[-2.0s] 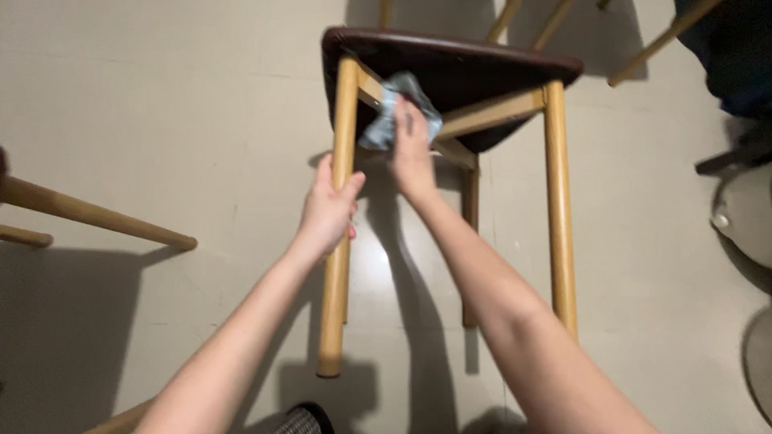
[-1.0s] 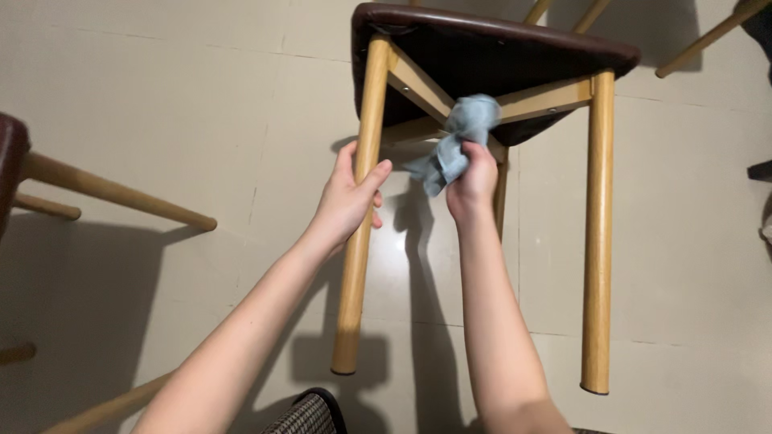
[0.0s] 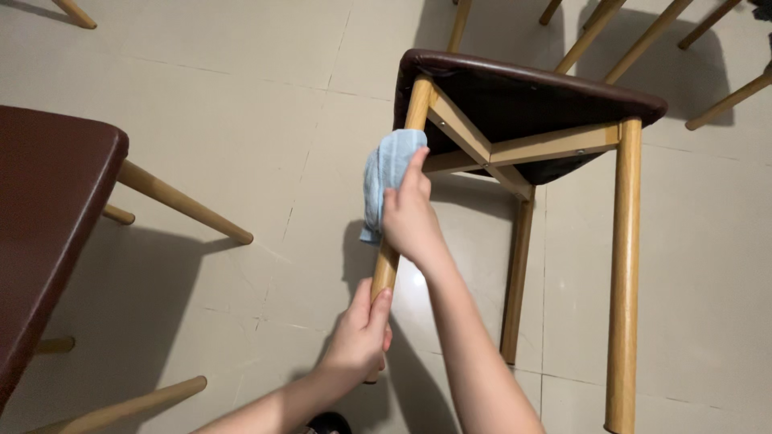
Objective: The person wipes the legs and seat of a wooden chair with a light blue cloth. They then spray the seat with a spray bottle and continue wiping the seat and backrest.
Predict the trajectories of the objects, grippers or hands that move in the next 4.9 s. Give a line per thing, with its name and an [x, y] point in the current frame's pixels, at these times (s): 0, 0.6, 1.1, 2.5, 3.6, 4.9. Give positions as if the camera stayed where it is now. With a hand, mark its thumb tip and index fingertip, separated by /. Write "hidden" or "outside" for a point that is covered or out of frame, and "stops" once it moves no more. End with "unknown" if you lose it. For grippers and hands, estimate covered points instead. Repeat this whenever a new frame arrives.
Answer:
wooden chair with dark brown seat: [489, 157] [492, 150] [489, 151] [570, 176] [481, 148] [526, 152]
light blue cloth: [388, 175] [404, 126] [368, 248] outside [578, 165] [563, 343]
left hand: [387, 290]/[390, 297] [356, 294]/[336, 260] [347, 304]/[326, 249] outside [423, 131]/[392, 128] [446, 98]/[414, 58]
right hand: [394, 185]/[429, 141] [417, 76]/[408, 85] [379, 202]/[366, 210] outside [603, 94]/[609, 115] [583, 282]/[572, 281]

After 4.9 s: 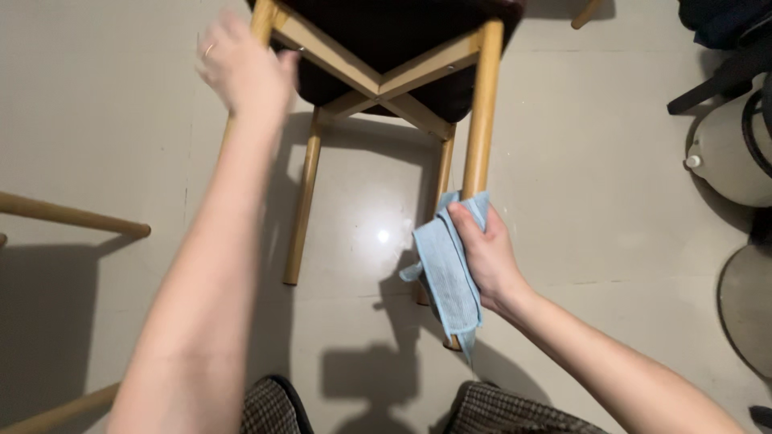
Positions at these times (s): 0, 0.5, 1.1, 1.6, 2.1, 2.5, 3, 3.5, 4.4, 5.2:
wooden chair with dark brown seat: [379, 90] [370, 86] [362, 82] [347, 77] [345, 78] [342, 92] [346, 102] [353, 99] [354, 97] [334, 111]
light blue cloth: [449, 268] [455, 257] [448, 313] [482, 269] [492, 221] [497, 213] [499, 120] [319, 29] [428, 73] [234, 135]
right hand: [455, 206]/[449, 208] [456, 195]/[450, 201] [460, 263]/[451, 272] [521, 231]/[502, 254] [483, 171]/[468, 185] [475, 176]/[474, 176] [489, 75]/[544, 35] [299, 49]/[291, 20] [416, 95]/[409, 81] [248, 153]/[244, 134]

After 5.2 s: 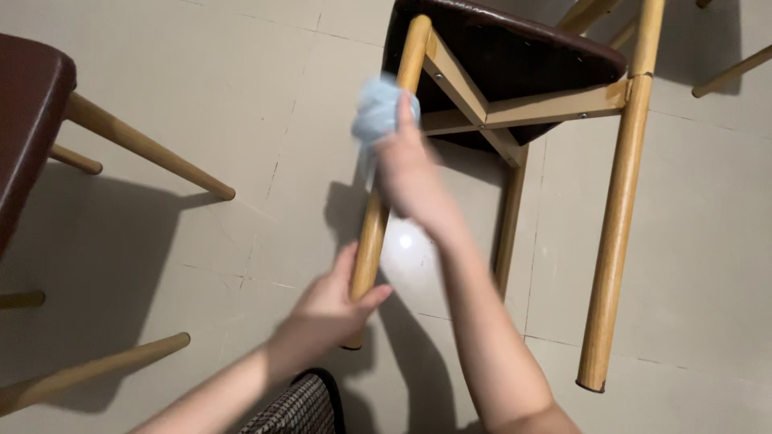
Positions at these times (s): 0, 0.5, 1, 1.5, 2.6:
light blue cloth: [380, 115] [374, 128] [376, 141] [346, 191] [598, 156]
left hand: [387, 289]/[358, 246] [371, 269]/[358, 220] [374, 259]/[355, 216] [425, 75]/[383, 80] [581, 161]/[581, 122]
right hand: [390, 137]/[386, 115] [370, 161]/[362, 115] [386, 118]/[379, 120] [352, 167]/[347, 170] [583, 171]/[624, 137]

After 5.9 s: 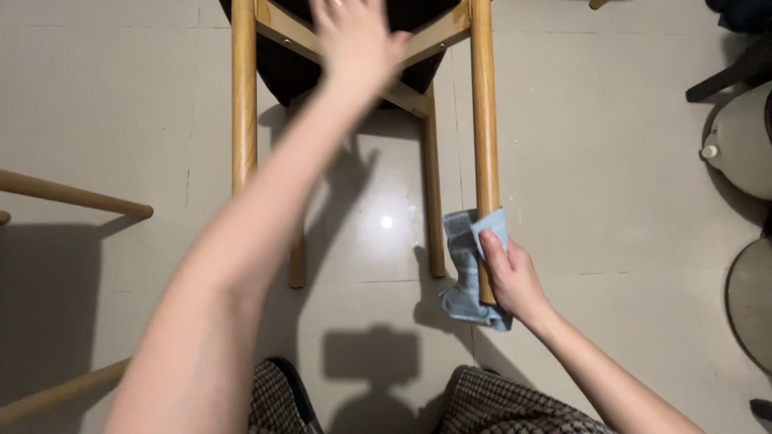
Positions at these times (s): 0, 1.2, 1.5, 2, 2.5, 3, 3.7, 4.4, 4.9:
wooden chair with dark brown seat: [376, 75] [351, 83] [373, 94] [378, 107] [379, 105] [384, 97] [387, 96] [385, 87] [375, 95]
light blue cloth: [473, 268] [453, 204] [488, 184] [483, 178] outside [296, 40] [389, 90] [380, 79] outside
right hand: [489, 235]/[482, 257] [461, 176]/[459, 176] [495, 153]/[499, 154] [490, 144]/[501, 155] outside [307, 76]/[285, 29] [367, 104]/[368, 74] [379, 107]/[372, 77] [504, 66]/[514, 5]

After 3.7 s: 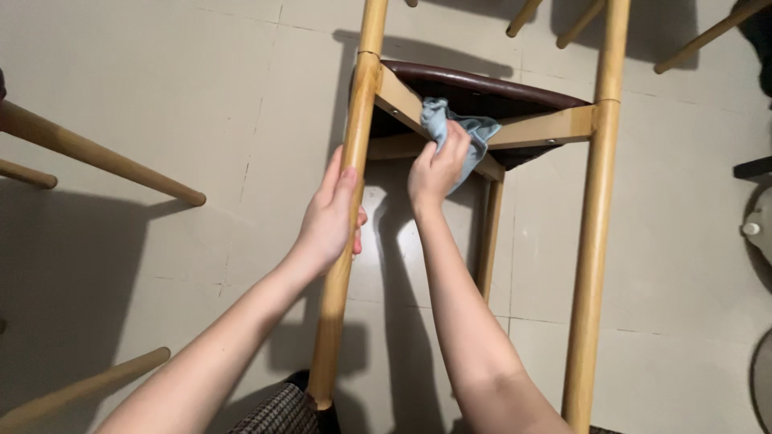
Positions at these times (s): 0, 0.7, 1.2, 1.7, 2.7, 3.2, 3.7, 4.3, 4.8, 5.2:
wooden chair with dark brown seat: [456, 140] [456, 131] [444, 138] [457, 142] [460, 147] [444, 139] [420, 136] [427, 140] [437, 130] [434, 125]
light blue cloth: [458, 135] [451, 121] [632, 84] [481, 150] [471, 143] [395, 119] [325, 115] [302, 217] [309, 229] [290, 344]
left hand: [349, 170]/[344, 143] [346, 169]/[341, 142] [344, 168]/[339, 143] [356, 179]/[353, 149] [352, 180]/[348, 151] [337, 236]/[314, 213] [329, 277]/[318, 248] [324, 280]/[321, 262] [360, 84]/[331, 92] [358, 79]/[332, 91]
right hand: [432, 144]/[441, 116] [443, 148]/[444, 119] [595, 144]/[624, 91] [447, 156]/[455, 136] [445, 165]/[454, 140] [411, 139]/[402, 112] [335, 60]/[320, 74] [309, 179]/[295, 188] [306, 192]/[297, 191] [303, 314]/[297, 315]

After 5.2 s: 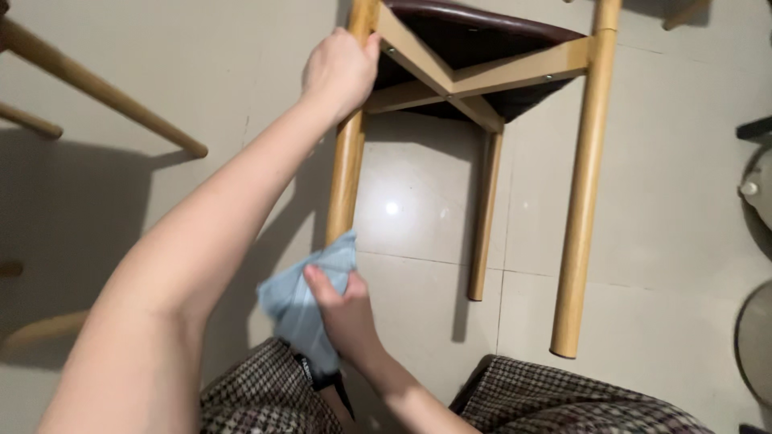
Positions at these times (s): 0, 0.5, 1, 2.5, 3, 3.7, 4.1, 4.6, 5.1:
wooden chair with dark brown seat: [452, 87] [478, 86] [479, 98] hidden [488, 102] [459, 77] [451, 77] [469, 96] [469, 100]
light blue cloth: [306, 301] [469, 141] hidden [554, 352] [541, 376] [517, 246] [562, 204] [611, 179] [675, 75]
left hand: [375, 35]/[349, 50] [406, 49]/outside [500, 122]/[529, 15] unknown
right hand: [319, 272]/[313, 275] [530, 164]/[505, 127] unknown

